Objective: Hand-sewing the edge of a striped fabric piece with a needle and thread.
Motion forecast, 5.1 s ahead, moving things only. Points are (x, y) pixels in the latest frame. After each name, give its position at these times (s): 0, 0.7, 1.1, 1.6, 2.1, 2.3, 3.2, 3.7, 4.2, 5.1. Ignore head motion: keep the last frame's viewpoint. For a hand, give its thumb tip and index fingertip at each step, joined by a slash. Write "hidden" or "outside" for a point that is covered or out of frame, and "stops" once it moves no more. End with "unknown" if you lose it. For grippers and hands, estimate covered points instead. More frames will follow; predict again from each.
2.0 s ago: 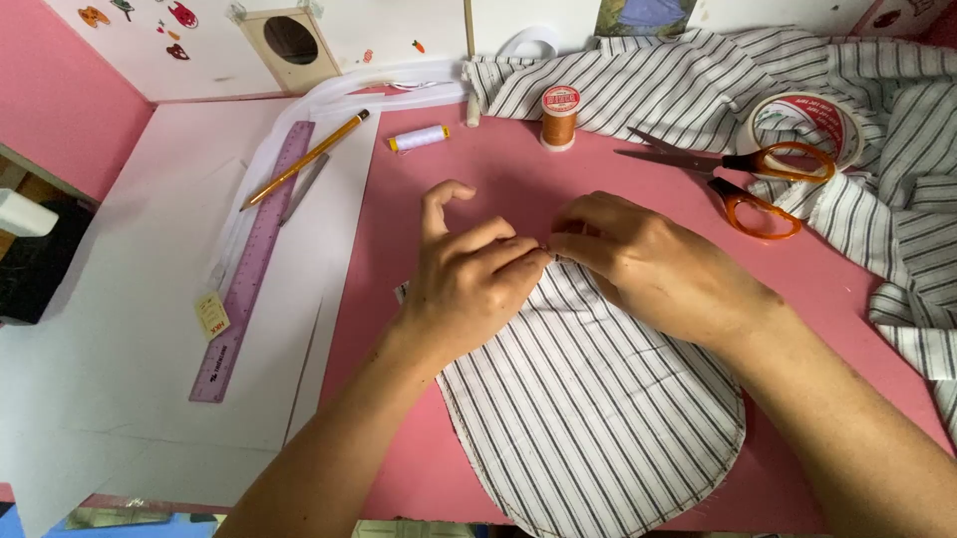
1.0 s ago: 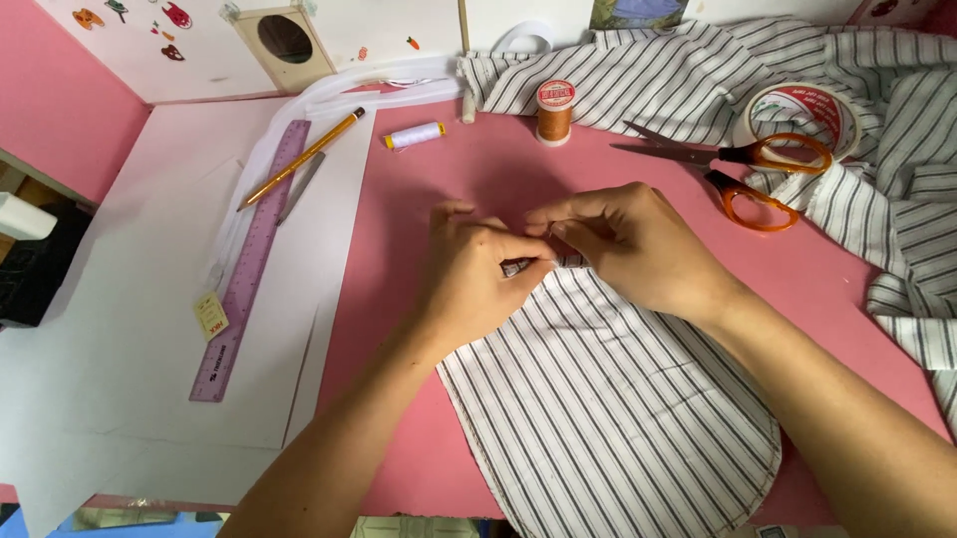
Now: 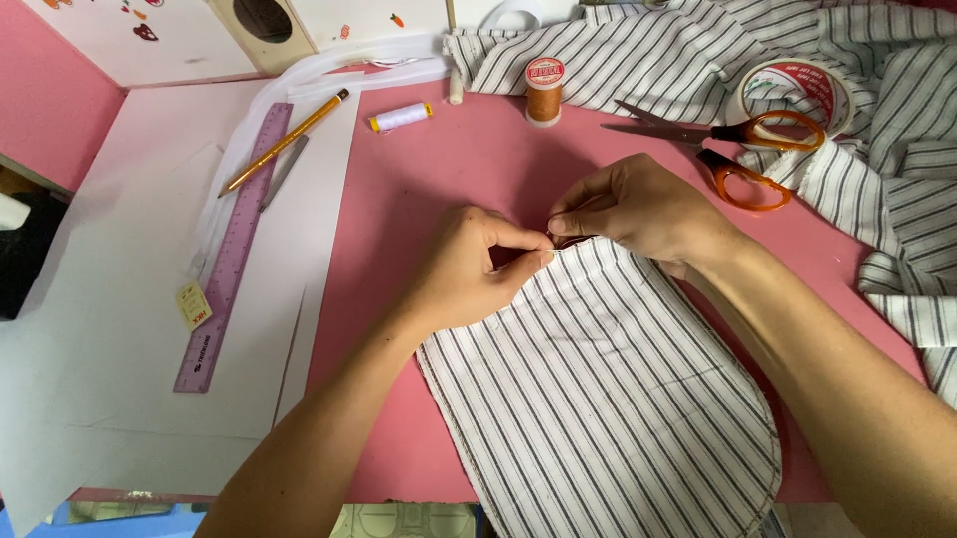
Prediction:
rounded striped fabric piece: (601, 383) (589, 378) (586, 380) (587, 382) (579, 378) (578, 378) (568, 351) (577, 339) (567, 352) (553, 347)
sewing needle with thread: (552, 230) (551, 223) (550, 225) (549, 232) (544, 224) (540, 226) (524, 196) (667, 87) (517, 206) (512, 215)
left hand: (542, 260)/(557, 246) (535, 256)/(554, 240) (540, 253)/(558, 235) (538, 258)/(555, 241) (535, 249)/(550, 234) (536, 244)/(548, 229) (501, 220)/(507, 215) stops
right hand: (550, 227)/(553, 220) (553, 211)/(552, 202) (551, 215)/(552, 208) (544, 227)/(543, 220) (542, 210)/(545, 206) (533, 216)/(538, 212) (550, 198)/(552, 198) (679, 86)/(675, 90) (527, 214)/(524, 204) (531, 223)/(531, 225)

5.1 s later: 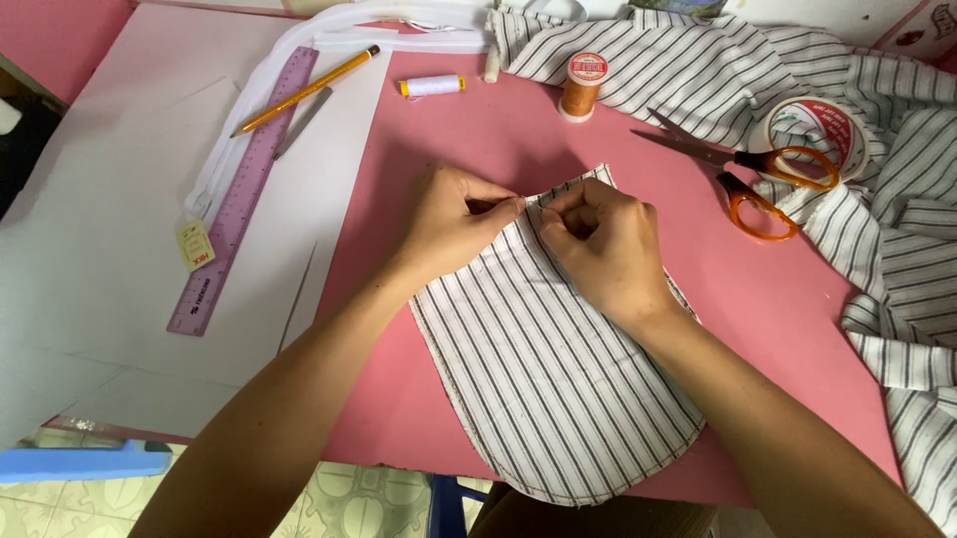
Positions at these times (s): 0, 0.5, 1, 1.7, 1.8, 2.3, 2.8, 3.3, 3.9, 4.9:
rounded striped fabric piece: (553, 341) (550, 338) (562, 325) (573, 351) (574, 354) (590, 359) (556, 369) (552, 370) (548, 361) (547, 346)
sewing needle with thread: (535, 208) (528, 205) (534, 189) (575, 195) (575, 199) (705, 118) (744, 108) (753, 104) (764, 91) (550, 204)
left hand: (519, 207)/(525, 203) (518, 204)/(527, 187) (515, 189)/(529, 194) (567, 193)/(567, 209) (567, 198)/(564, 216) (572, 233)/(574, 235) (567, 256)/(584, 248) (567, 258)/(585, 245) (550, 241)/(562, 240) (532, 206)/(535, 187)
right hand: (552, 218)/(552, 220) (550, 213)/(546, 217) (565, 205)/(561, 176) (580, 190)/(586, 203) (578, 197)/(583, 213) (716, 113)/(695, 126) (756, 110)/(738, 120) (768, 110)/(749, 121) (770, 112)/(768, 94) (565, 215)/(567, 218)

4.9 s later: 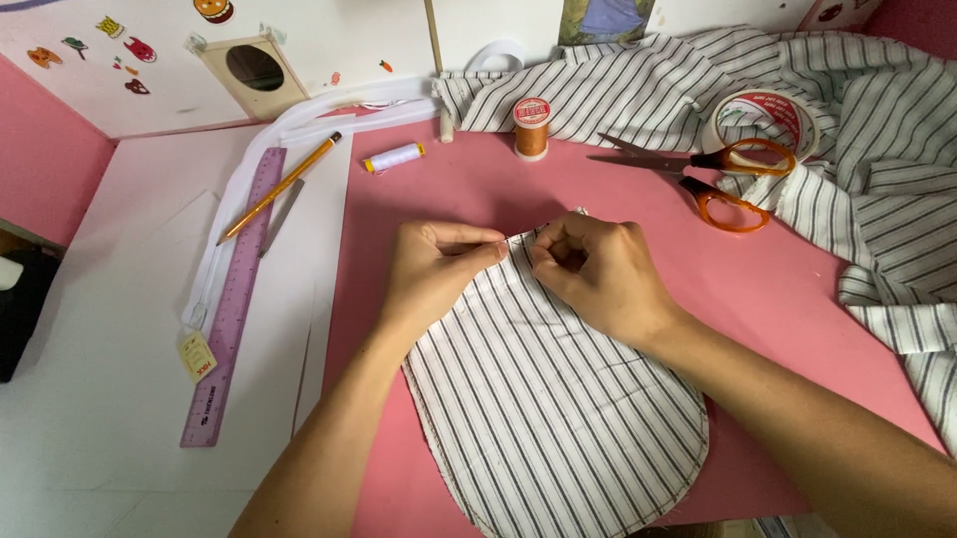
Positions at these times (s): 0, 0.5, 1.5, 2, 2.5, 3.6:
rounded striped fabric piece: (550, 386) (554, 387) (548, 352) (550, 357) (549, 359) (569, 370)
sewing needle with thread: (522, 247) (519, 253) (523, 227) (529, 236) (523, 239) (525, 247)
left hand: (506, 251)/(506, 232) (511, 266)/(504, 235) (500, 232)/(515, 235) (506, 243)/(513, 246) stops
right hand: (539, 254)/(541, 256) (542, 257)/(542, 257) (560, 203)/(551, 218) (558, 221)/(550, 229) (558, 228)/(538, 235) (534, 235)/(551, 206)

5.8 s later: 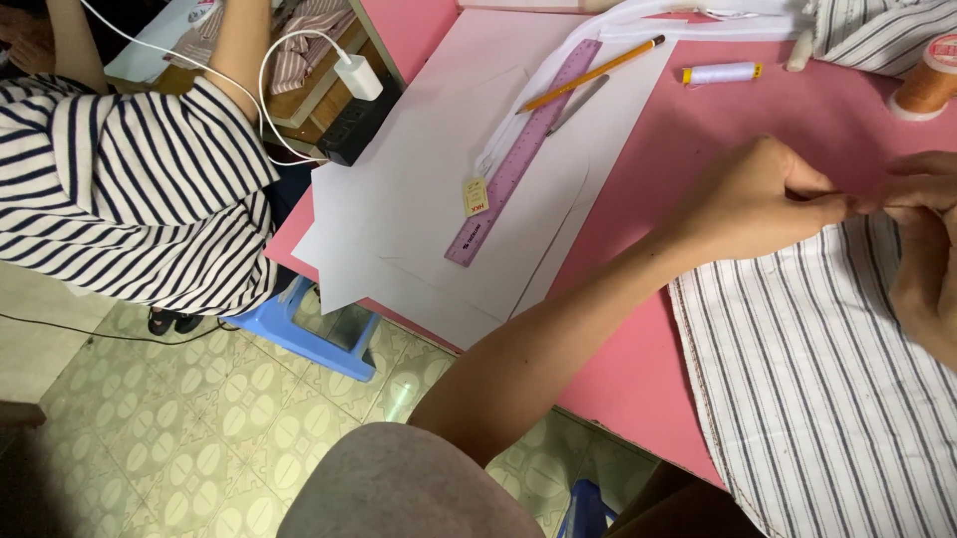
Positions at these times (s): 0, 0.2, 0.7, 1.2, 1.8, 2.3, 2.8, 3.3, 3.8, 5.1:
rounded striped fabric piece: (830, 366) (819, 352) (848, 299) (914, 341) (923, 408) (881, 375) (896, 375) (892, 364) (892, 366) outside
sewing needle with thread: hidden hidden outside outside outside outside (945, 168) (919, 190) (909, 193) outside
left hand: (844, 204)/(773, 208) (791, 214)/(754, 208) (785, 161)/(770, 189) (862, 168)/(758, 193) (942, 197)/(808, 215) (810, 220)/(795, 212) (879, 198)/(870, 204) (871, 197)/(878, 192) (870, 197)/(875, 190) (914, 175)/(947, 173)
right hand: (911, 198)/(883, 194) (930, 204)/(894, 217) outside outside outside outside outside (925, 208)/(939, 209) (936, 204)/(935, 210) outside

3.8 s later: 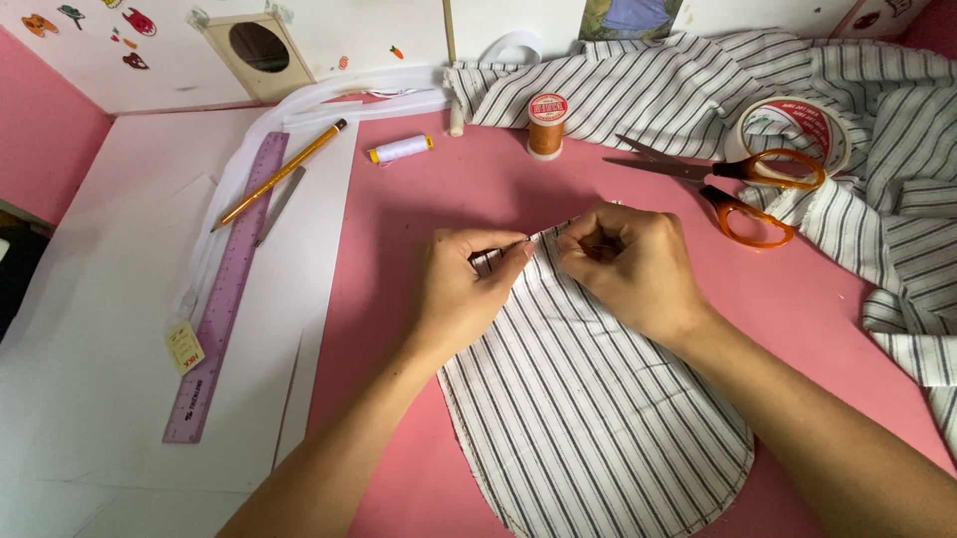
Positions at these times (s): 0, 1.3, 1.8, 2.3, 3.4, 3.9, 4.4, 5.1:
rounded striped fabric piece: (591, 383) (618, 382) (619, 411) (614, 410) (578, 385) (579, 396) (576, 384) (590, 380)
sewing needle with thread: (547, 241) (560, 230) (582, 223) (719, 114) (584, 182) (569, 189) (568, 190) (558, 201)
left hand: (527, 249)/(530, 240) (534, 239)/(551, 233) (529, 264)/(565, 264) (564, 275)/(562, 275) (532, 256)/(536, 222) (502, 224)/(504, 249) outside outside
right hand: (566, 244)/(566, 250) (580, 223)/(586, 206) (576, 232)/(580, 245) (731, 109)/(719, 134) (591, 202)/(578, 203) (576, 211)/(569, 214) (573, 210)/(565, 217) (565, 213)/(568, 226)

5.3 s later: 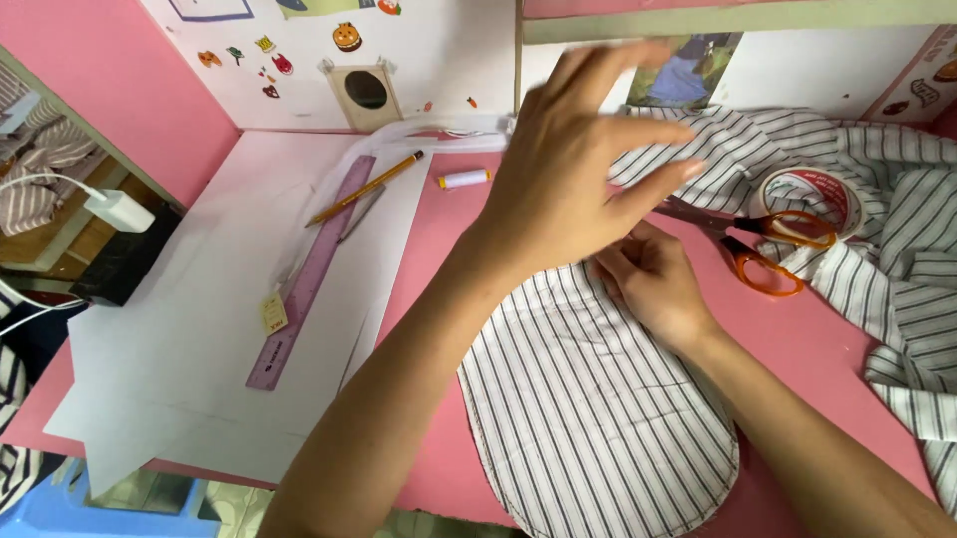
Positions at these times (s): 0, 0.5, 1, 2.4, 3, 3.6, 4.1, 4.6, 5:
rounded striped fabric piece: (598, 392) (590, 389) (591, 387) (585, 368) (589, 384) (589, 395) (585, 408) (574, 414) (586, 401)
sewing needle with thread: (587, 233) (594, 230) (567, 269) (566, 246) (573, 265) (571, 271) (574, 278) (569, 285) (560, 257)
left hand: (699, 167)/(694, 139) (551, 292)/(551, 282) (549, 277)/(555, 268) (534, 252)/(551, 257) (539, 270)/(565, 273) (545, 267)/(559, 281) (557, 293)/(568, 287) (567, 294)/(574, 286) (556, 275)/(559, 267)
right hand: (594, 243)/(598, 255) (599, 242)/(596, 245) (581, 280)/(579, 282) (612, 244)/(596, 240) (620, 253)/(583, 258) (627, 261)/(579, 270) (593, 275)/(559, 254) (575, 275)/(554, 288) (629, 241)/(600, 225)

